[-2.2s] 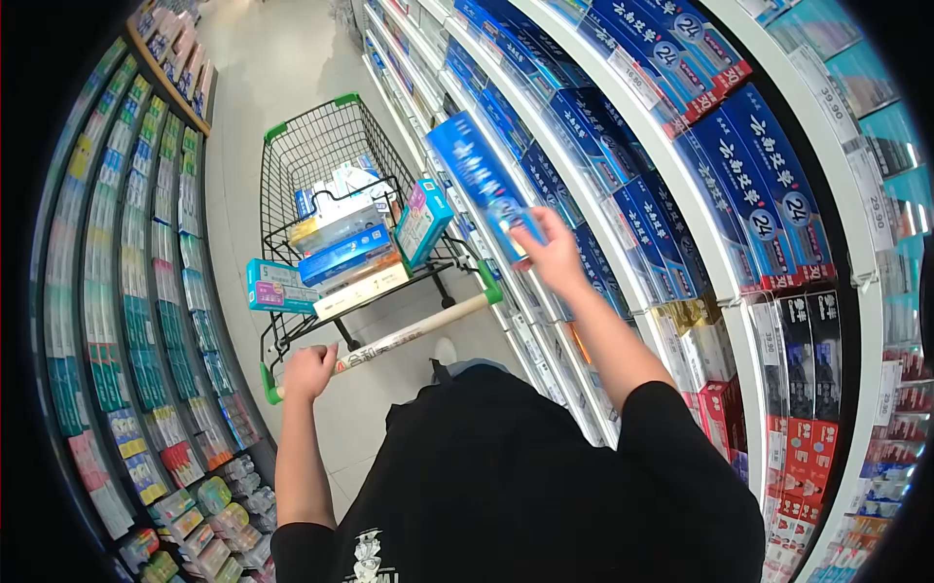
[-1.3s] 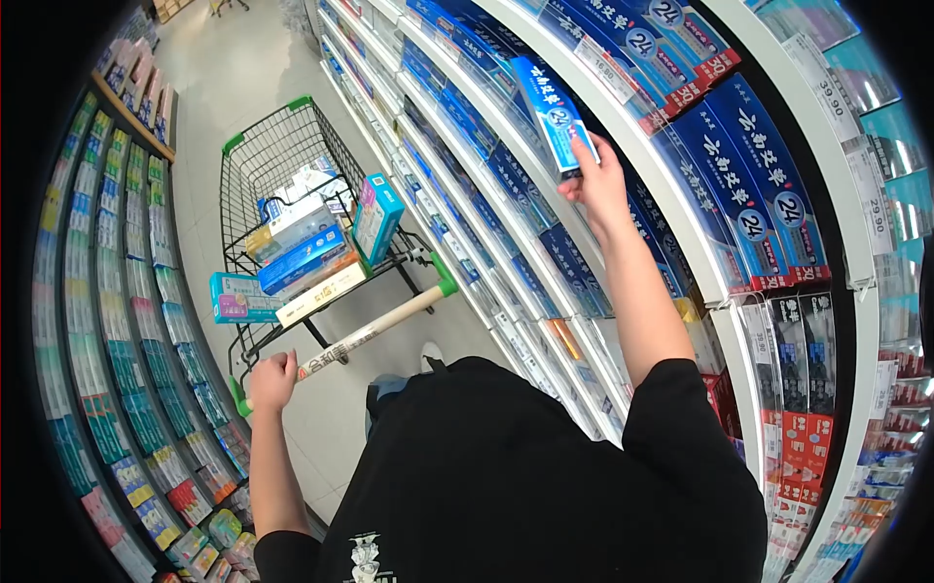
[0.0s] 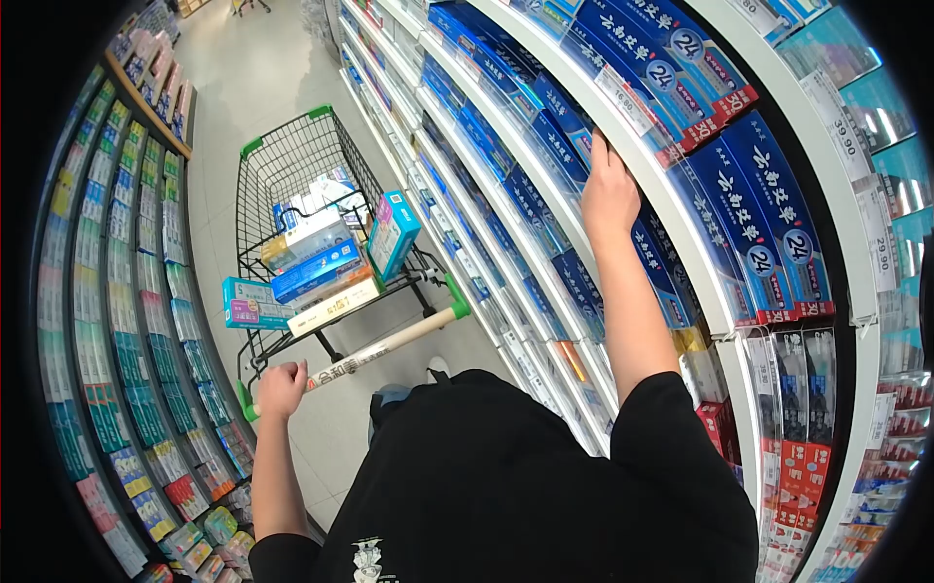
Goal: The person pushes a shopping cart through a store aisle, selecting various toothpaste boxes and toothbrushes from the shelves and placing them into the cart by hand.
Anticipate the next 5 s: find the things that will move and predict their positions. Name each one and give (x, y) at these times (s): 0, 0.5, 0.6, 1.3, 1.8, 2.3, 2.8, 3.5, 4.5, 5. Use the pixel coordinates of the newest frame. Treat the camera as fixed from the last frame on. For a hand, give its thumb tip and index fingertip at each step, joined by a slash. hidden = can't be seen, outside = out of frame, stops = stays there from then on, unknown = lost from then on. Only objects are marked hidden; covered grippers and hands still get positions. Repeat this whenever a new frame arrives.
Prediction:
shopping cart with green corners: (324, 255) (326, 256) (325, 256) (325, 259) (326, 252) (311, 236) (294, 209) (283, 182) (283, 170) (284, 179)
blue Yunnan 24 toothpaste box: (566, 117) (566, 118) (572, 122) (573, 130) (580, 152) stops
blue Sanqi toothpaste box: (315, 270) (315, 270) (315, 270) (315, 270) (315, 270) (315, 270) (315, 270) (311, 237) (400, 200) (494, 145)
left hand: (303, 364)/(296, 379) (303, 364)/(297, 379) (303, 364)/(297, 380) (306, 362)/(298, 380) (306, 359)/(297, 377) (303, 342)/(295, 360) (281, 274)/(267, 261) (278, 248)/(262, 238) (320, 271)/(312, 236) (331, 290)/(324, 285)
right hand: (595, 166)/(601, 126) (578, 158)/(612, 121) (585, 171)/(615, 133) (576, 161)/(616, 122) (406, 316)/(420, 314) (391, 287)/(408, 291) (375, 261)/(394, 268) (363, 242)/(381, 246) (403, 188)/(416, 146) (495, 142)/(440, 144)

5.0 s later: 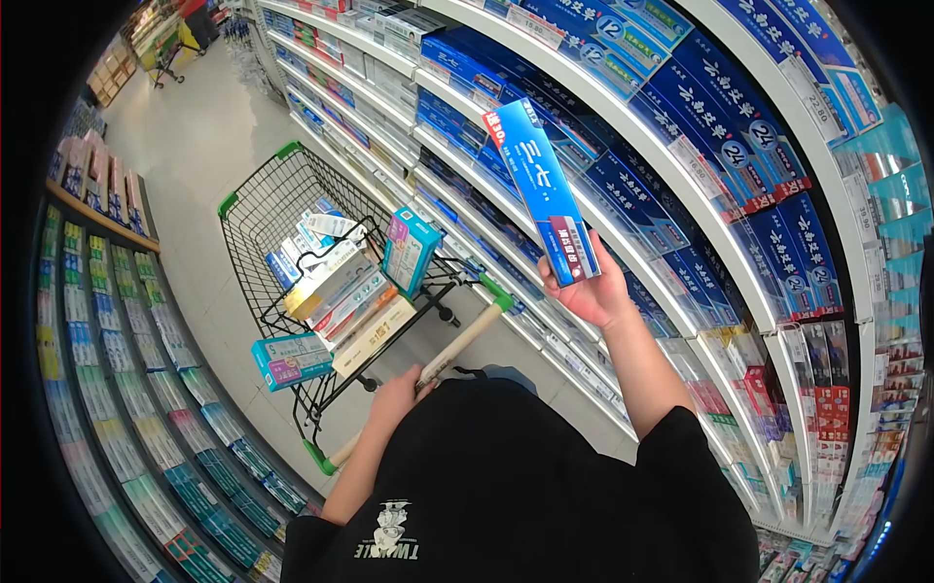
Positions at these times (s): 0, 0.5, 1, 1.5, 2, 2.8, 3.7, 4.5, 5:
shopping cart with green corners: (333, 284) (335, 282) (333, 283) (331, 280) (329, 276) (324, 245) (314, 233) stops
blue Sanqi toothpaste box: (543, 192) (545, 231) (545, 221) (512, 246) (520, 181) (475, 91) (461, 60) stops
left hand: (435, 383)/(420, 378) (434, 383)/(422, 374) (433, 384)/(416, 379) (430, 383)/(413, 377) (429, 370)/(410, 366) (405, 328)/(390, 324) (395, 305)/(380, 303) (345, 261)/(328, 246) (290, 246)/(275, 223)
right hand: (600, 228)/(543, 234) (584, 291)/(538, 252) (557, 284)/(528, 241) (529, 310)/(515, 255) (523, 240)/(551, 189) (498, 122)/(514, 86) (477, 75)/(497, 51) (464, 98)/(467, 72) (506, 272)/(500, 254)

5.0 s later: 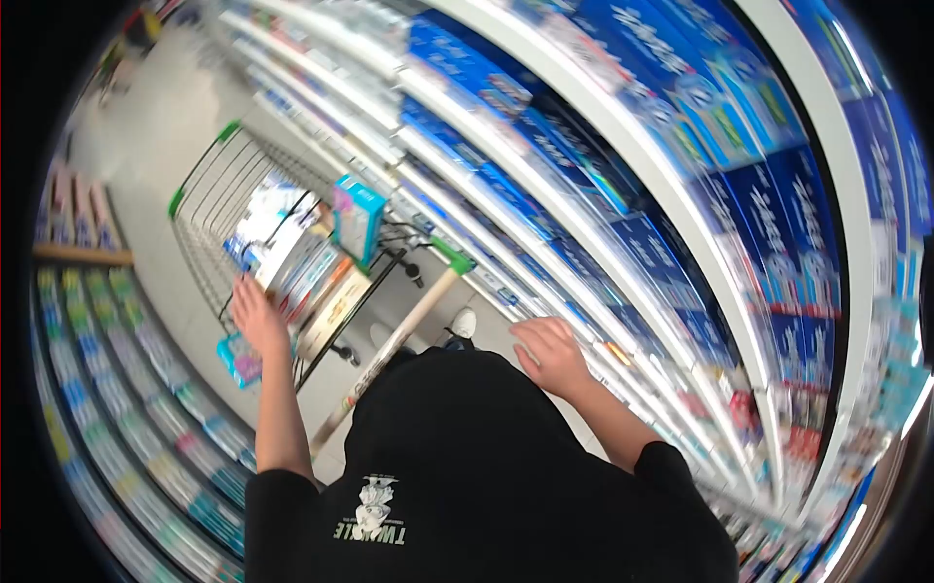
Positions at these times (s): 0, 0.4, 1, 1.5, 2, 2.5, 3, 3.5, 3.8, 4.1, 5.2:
shopping cart with green corners: (299, 265) (299, 265) (299, 265) (299, 265) (297, 259) (321, 290) (333, 300) (345, 309) (351, 311) (355, 311) (365, 322)
white and gold toothpaste box: (282, 258) (282, 274) (416, 333) (423, 353) (635, 401) (729, 393) (723, 374) stops
left hand: (269, 297)/(248, 276) (285, 311)/(262, 299) (375, 368)/(367, 332) (388, 362)/(386, 314) (392, 344)/(373, 331) (416, 373)/(395, 360) (433, 377)/(406, 363) (446, 385)/(417, 367) (452, 385)/(425, 370) (453, 387)/(426, 374) (457, 387)/(431, 376)
right hand: (520, 349)/(515, 333) (533, 373)/(533, 359) (431, 357)/(434, 284) (477, 379)/(482, 361) (659, 428)/(679, 411) (732, 420)/(751, 412) (732, 400)/(745, 392) (731, 413)/(752, 403) (734, 407)/(749, 398) stops

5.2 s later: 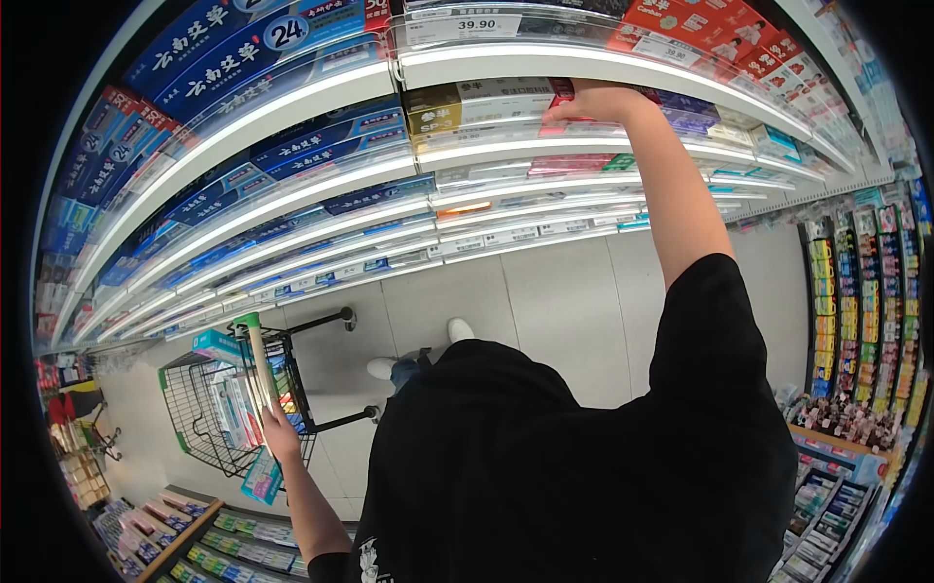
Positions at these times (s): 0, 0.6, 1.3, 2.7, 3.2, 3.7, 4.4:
shopping cart with green corners: (231, 408) (237, 413) (249, 444) (203, 454) (191, 453) (169, 439) (149, 434)
white and dark teal toothpaste box: hidden hidden (245, 443) (231, 442) (197, 418) (140, 358) (82, 313)
left hand: (273, 401)/(271, 407) (277, 407)/(275, 408) (316, 424)/(318, 431) (256, 467)/(237, 466) (238, 468)/(235, 473) (223, 457)/(227, 470) (192, 453)/(195, 466)
right hand: (544, 123)/(560, 85) (553, 115)/(563, 100) (330, 381)/(291, 373) (237, 409)/(209, 407) (205, 403)/(194, 396) (153, 367)/(149, 346) (86, 318)/(83, 305)

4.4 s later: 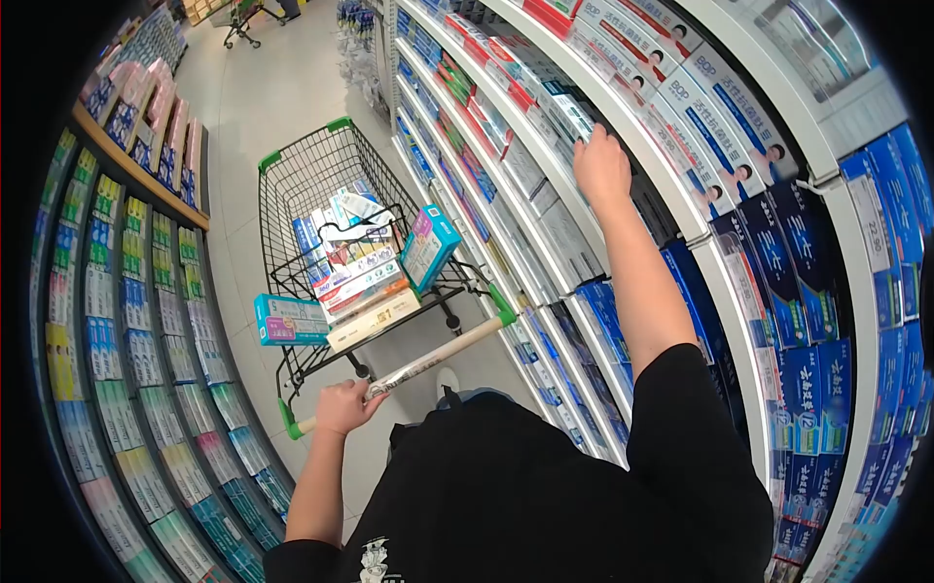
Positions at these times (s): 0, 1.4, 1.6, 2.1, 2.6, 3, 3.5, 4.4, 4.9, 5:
shopping cart with green corners: (355, 265) (339, 239) (334, 241) (323, 240) (307, 204) (296, 177) (291, 155) (297, 144) stops
white and dark teal toothpaste box: (575, 120) (593, 130) (592, 135) (577, 122) (577, 122) (577, 122) hidden hidden hidden hidden
red and teal Colgate toothpaste box: (360, 284) (360, 284) (360, 284) (360, 284) (360, 284) (315, 199) (307, 176) (458, 59) (527, 59) (528, 62)
left hand: (385, 396)/(360, 397) (358, 362)/(334, 364) (358, 361)/(333, 363) (348, 350)/(324, 356) (297, 249)/(291, 246) (302, 227)/(295, 191) (292, 200)/(287, 184) (312, 210)/(306, 208) (311, 209)/(307, 226) (311, 209)/(307, 227)
right hand: (577, 144)/(597, 136) (579, 175)/(620, 144) (585, 173)/(630, 136) (402, 280)/(408, 277) (384, 233)/(397, 237) (371, 203)/(383, 206) (365, 176)/(373, 177) (468, 73)/(484, 54) (526, 67)/(564, 74) (528, 67)/(567, 77)

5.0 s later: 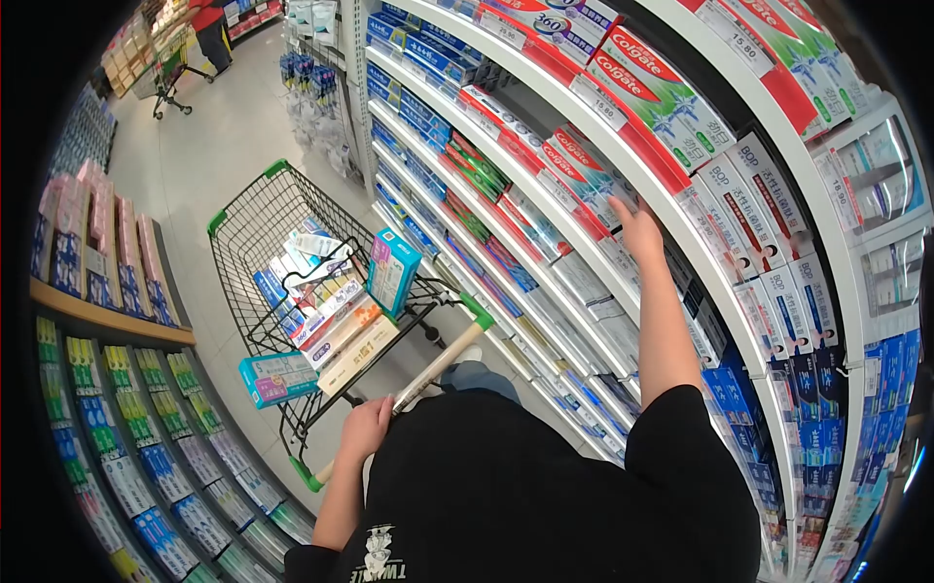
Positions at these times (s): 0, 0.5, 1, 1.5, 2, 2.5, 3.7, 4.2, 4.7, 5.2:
red and purple Colgate 360 toothpaste box: (328, 312) (328, 312) (334, 311) (383, 337) (434, 154) (494, 95) (382, 286) (346, 317) (326, 308) (325, 315)
left hand: (390, 400)/(387, 412) (338, 360)/(331, 354) (322, 348)/(307, 333) (356, 382)/(340, 362) (392, 402)/(356, 373) (404, 414)/(385, 409) (358, 374)/(319, 354) (343, 345)/(327, 326) (332, 339)/(324, 318) (370, 368)/(353, 350)
right hand: (608, 197)/(636, 193) (613, 202)/(641, 189) (540, 302)/(537, 286) (468, 341)/(454, 313) (483, 177)/(488, 149) (511, 107)/(524, 105) (430, 288)/(415, 262) (450, 343)/(435, 307) (492, 352)/(482, 324) (601, 186)/(620, 179)

